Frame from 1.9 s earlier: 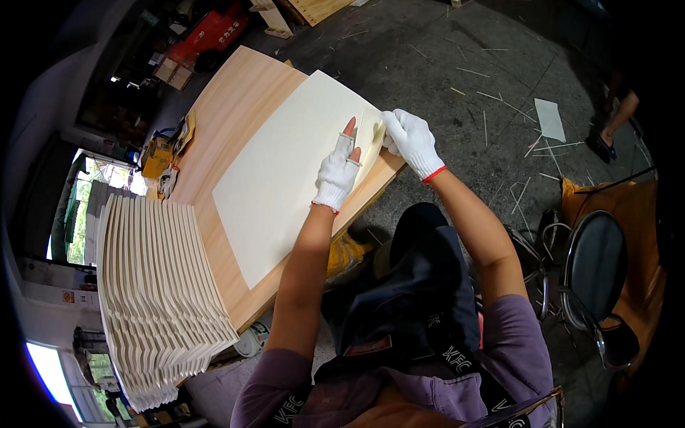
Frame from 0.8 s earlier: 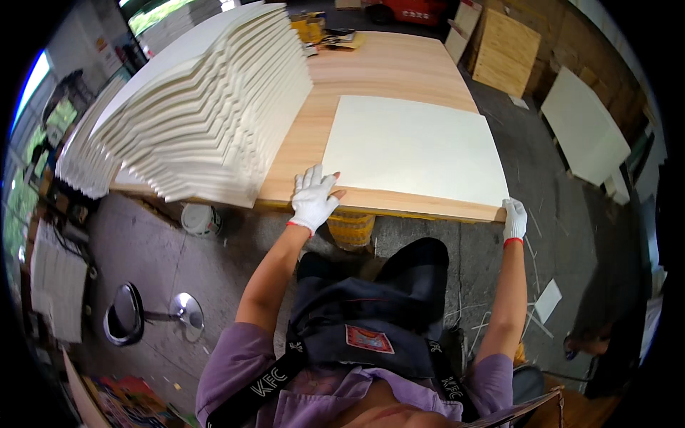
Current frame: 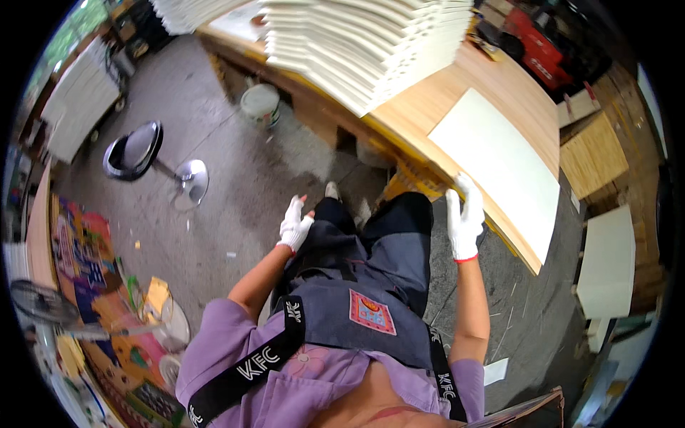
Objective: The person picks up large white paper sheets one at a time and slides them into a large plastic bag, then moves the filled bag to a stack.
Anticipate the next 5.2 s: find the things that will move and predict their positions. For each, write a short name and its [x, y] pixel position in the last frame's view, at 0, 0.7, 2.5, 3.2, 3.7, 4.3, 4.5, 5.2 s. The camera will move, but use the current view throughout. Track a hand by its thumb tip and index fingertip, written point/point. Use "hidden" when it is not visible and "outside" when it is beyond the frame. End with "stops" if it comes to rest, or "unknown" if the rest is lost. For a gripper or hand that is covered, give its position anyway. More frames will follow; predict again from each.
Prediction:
thin-framed eyeglasses: hidden hidden hidden [210, 6] [237, 22] [268, 22] [276, 23] [252, 10]
brown glasses case: hidden hidden [267, 21] [267, 21] [267, 21] [270, 19] [273, 24] [245, 16]
left hand: [311, 216]/[303, 198] [283, 83]/[274, 87] unknown
right hand: [454, 192]/[460, 180] [419, 93]/[410, 93] outside [230, 3]/[224, 6] [258, 8]/[261, 12] [259, 27]/[278, 19] [265, 27]/[290, 20] [242, 11]/[261, 10]

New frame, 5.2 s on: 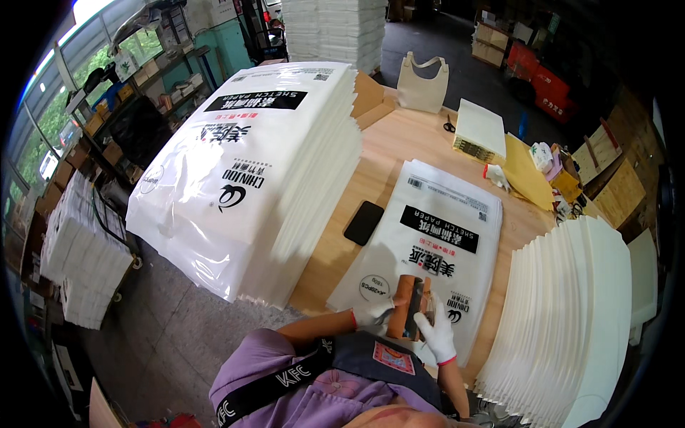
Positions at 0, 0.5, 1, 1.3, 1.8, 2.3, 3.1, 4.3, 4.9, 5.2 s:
thin-framed eyeglasses: [426, 305] [423, 287] [407, 285] [406, 285] [415, 291] hidden hidden hidden hidden hidden
brown glasses case: [410, 307] [404, 291] [405, 287] [405, 292] [417, 295] [411, 288] [421, 298] [525, 221] [533, 232] [533, 232]
left hand: [407, 297]/[413, 302] [401, 301]/[406, 290] [400, 297]/[406, 292] [394, 294]/[403, 292] [404, 300]/[413, 296] [398, 292]/[403, 290] [399, 288]/[412, 294] [391, 298]/[396, 290] [402, 310]/[404, 307] [402, 348]/[409, 346]
right hand: [417, 316]/[434, 295] [415, 293]/[432, 272] [409, 298]/[419, 282] [409, 304]/[411, 289] [418, 303]/[421, 294] [416, 291]/[415, 283] [444, 299]/[449, 292] [516, 231]/[505, 232] [467, 321]/[463, 311] [486, 381]/[496, 370]

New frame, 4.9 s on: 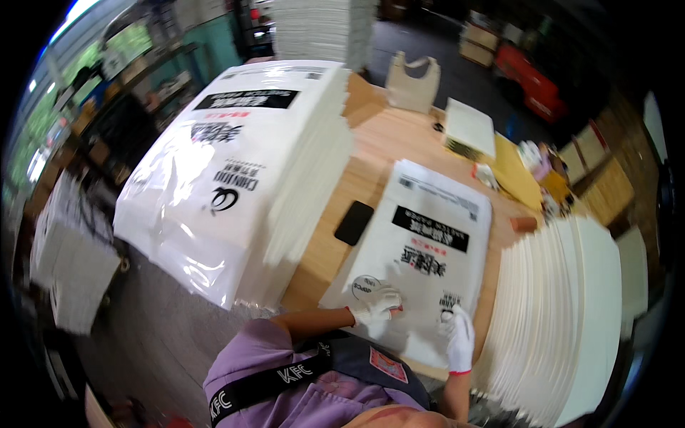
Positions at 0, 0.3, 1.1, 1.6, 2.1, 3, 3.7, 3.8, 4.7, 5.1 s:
large white paper sheets: [597, 310] [597, 310] [594, 316] [546, 331] [411, 345] [436, 336] [436, 369] [436, 369] [424, 393] [423, 368]
printed plastic sketch paper bag: [423, 257] [423, 257] [423, 257] [423, 257] [423, 257] [423, 257] [413, 256] [412, 255] [419, 253] [418, 281]
left hand: [394, 310]/[395, 307] [396, 347]/[403, 345] [506, 390]/[510, 382] [519, 345]/[520, 342] [358, 326]/[357, 323] [395, 380]/[411, 357] [396, 321]/[398, 316] [396, 320]/[398, 315] [414, 291]/[426, 287] [449, 262]/[458, 260]
right hand: [459, 318]/[455, 308] [482, 376]/[491, 365] [561, 411]/[568, 407] outside [455, 374]/[453, 361] [435, 362]/[438, 363] [423, 416]/[426, 421] [422, 417]/[425, 421] outside [411, 422]/[418, 422]

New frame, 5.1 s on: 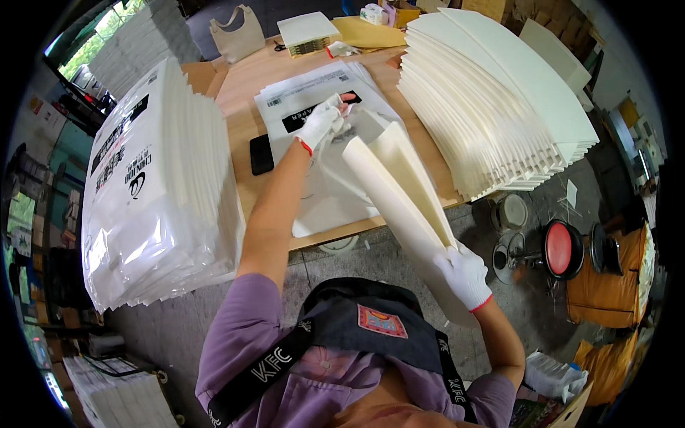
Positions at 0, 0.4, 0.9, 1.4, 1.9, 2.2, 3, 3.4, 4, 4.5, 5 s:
large white paper sheets: [412, 214] [392, 191] [350, 205] [347, 214] [338, 200] [338, 199] [105, 166] hidden hidden hidden hidden
large white paper sheets: [524, 73] [524, 73] [524, 73] [524, 73] [524, 73] [524, 73] [524, 73] [524, 73] [531, 73] [526, 98] [426, 162]
printed plastic sketch paper bag: [342, 150] [336, 150] [339, 169] [344, 206] [341, 204] [340, 198] [96, 167] [120, 160] stops
left hand: [344, 110]/[352, 104] [424, 186]/[437, 175] [366, 252]/[373, 242] [287, 294]/[287, 288] [290, 289]/[293, 285] [286, 264]/[288, 257] [59, 275]/[62, 272] [126, 304]/[124, 292] [393, 208]/[399, 204] [474, 83]/[476, 95] [339, 161]/[349, 159]
right hand: [440, 258]/[448, 255] [400, 211]/[411, 208] [417, 230]/[423, 215] [434, 297]/[439, 295] [411, 255]/[406, 255] [404, 259]/[397, 255] [157, 164]/[176, 183] [263, 175]/[269, 191] [546, 141]/[556, 132] [499, 156]/[509, 152] [505, 183]/[499, 161]

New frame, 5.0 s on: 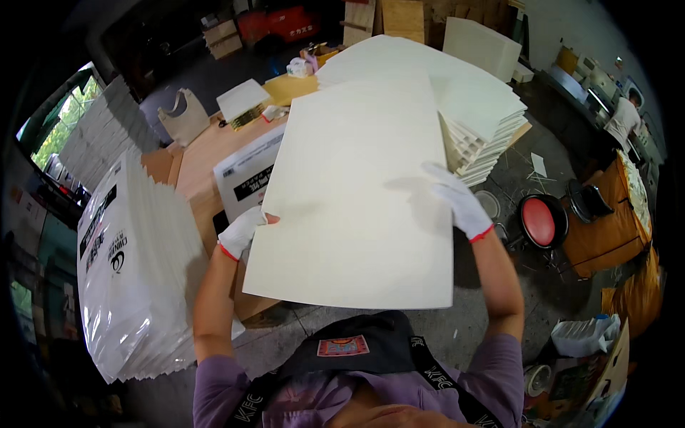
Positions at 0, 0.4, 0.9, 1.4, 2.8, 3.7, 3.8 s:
large white paper sheets: [359, 198] [341, 237] [357, 223] [347, 241] [306, 253] [309, 238] [307, 236]
printed plastic sketch paper bag: [246, 182] [246, 182] [246, 182] [251, 208] [285, 217] [308, 235] [307, 236]
left hand: [279, 221]/[289, 216] [332, 260]/[312, 240] [325, 254]/[317, 246] [289, 207]/[294, 203] [261, 303]/[253, 292] [275, 326]/[282, 326] [281, 315]/[282, 312]
right hand: [435, 190]/[425, 171] [345, 235]/[359, 227] [367, 237]/[376, 234] [383, 277]/[396, 271] [377, 268]/[373, 249] [399, 264]/[401, 250] [385, 261]/[383, 261]

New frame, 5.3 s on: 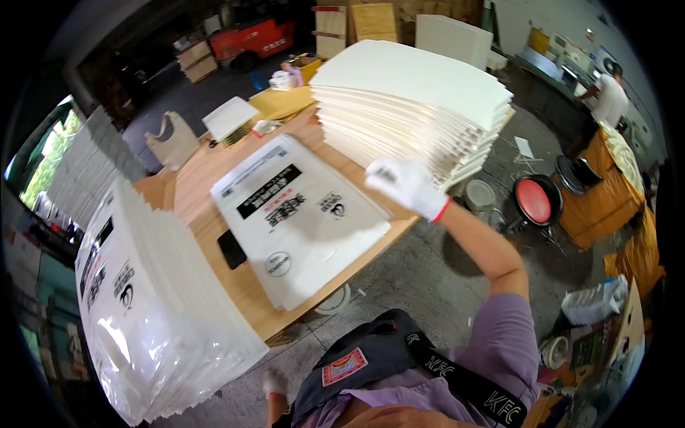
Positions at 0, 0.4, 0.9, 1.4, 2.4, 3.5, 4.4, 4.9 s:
large white paper sheets: [417, 77] [417, 77] [429, 78] [386, 170] [379, 226] [361, 234] [320, 258] [327, 246]
printed plastic sketch paper bag: [291, 211] [291, 211] [291, 211] [291, 211] [287, 213] [308, 212] [310, 239] [323, 243]
left hand: [275, 370]/[274, 366] [358, 263]/[364, 256] [416, 146]/[416, 149] [320, 191]/[328, 189] [336, 254]/[328, 250] [383, 230]/[389, 220] [287, 335]/[286, 339] [301, 359]/[297, 362]
right hand: [379, 180]/[379, 175] [495, 137]/[497, 122] [498, 121]/[497, 120] [465, 153]/[462, 124] [392, 234]/[406, 233] [360, 229]/[355, 229] [414, 283]/[403, 270] [425, 298]/[414, 294]

